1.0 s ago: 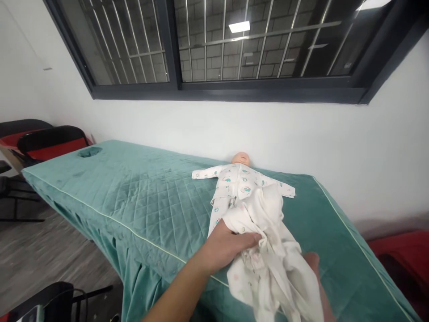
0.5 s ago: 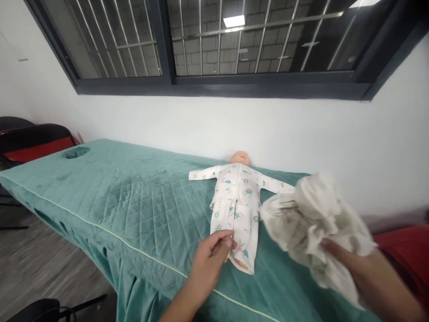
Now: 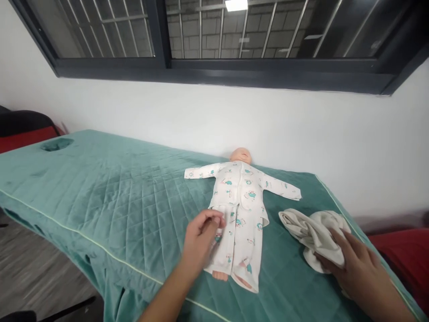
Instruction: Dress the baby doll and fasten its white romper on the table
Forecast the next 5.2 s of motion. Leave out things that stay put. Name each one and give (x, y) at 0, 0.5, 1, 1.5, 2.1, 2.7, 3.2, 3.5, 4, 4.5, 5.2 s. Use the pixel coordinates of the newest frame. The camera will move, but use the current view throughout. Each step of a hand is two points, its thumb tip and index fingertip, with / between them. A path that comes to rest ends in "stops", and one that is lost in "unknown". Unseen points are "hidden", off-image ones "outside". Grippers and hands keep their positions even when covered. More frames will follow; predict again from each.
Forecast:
plain white romper: (318, 236) (327, 235) stops
left hand: (220, 215)/(223, 219) (236, 167)/(239, 165) (239, 165)/(244, 164) (238, 167)/(243, 164) (237, 169)/(243, 165) (242, 172)/(244, 173) (241, 174)/(243, 174) (241, 172)/(243, 170) stops
right hand: (319, 257)/(324, 230) (259, 182)/(262, 174) (243, 166)/(242, 164) (243, 167)/(240, 167) (244, 168)/(243, 170) (245, 166)/(242, 171) (244, 177)/(243, 176) (243, 173)/(243, 172) stops

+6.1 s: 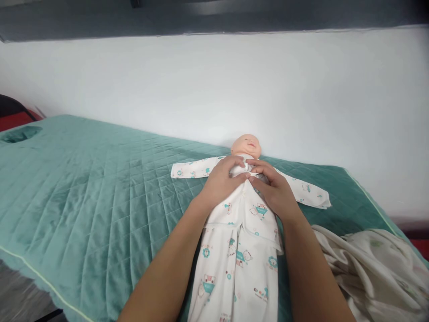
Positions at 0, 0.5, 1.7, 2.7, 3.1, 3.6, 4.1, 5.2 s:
patterned baby jacket: (244, 196) (244, 195) (246, 194) (241, 193) (240, 193) (206, 196) (207, 199) (210, 200)
baby doll: (242, 215) (242, 215) (242, 215) (242, 215) (242, 215) (243, 217) (248, 217) (252, 219)
left hand: (249, 174)/(247, 169) (245, 195)/(247, 196) (206, 162)/(205, 157) (211, 170)/(213, 162) (198, 166)/(201, 162) (201, 164)/(202, 163) (202, 166)/(205, 164) (205, 174)/(208, 159)
right hand: (250, 178)/(250, 178) (261, 176)/(260, 177) unknown

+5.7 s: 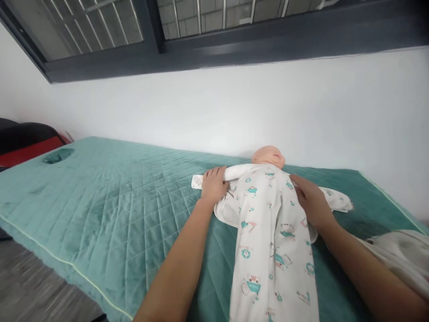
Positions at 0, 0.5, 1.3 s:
patterned baby jacket: (229, 204) (267, 196) (297, 211)
baby doll: (272, 222) (268, 219) (250, 213)
left hand: (226, 182)/(227, 168) (276, 179)/(281, 174) (301, 182)/(297, 175)
right hand: (293, 185)/(285, 176) (298, 191)/(291, 178) (315, 190)/(309, 177)

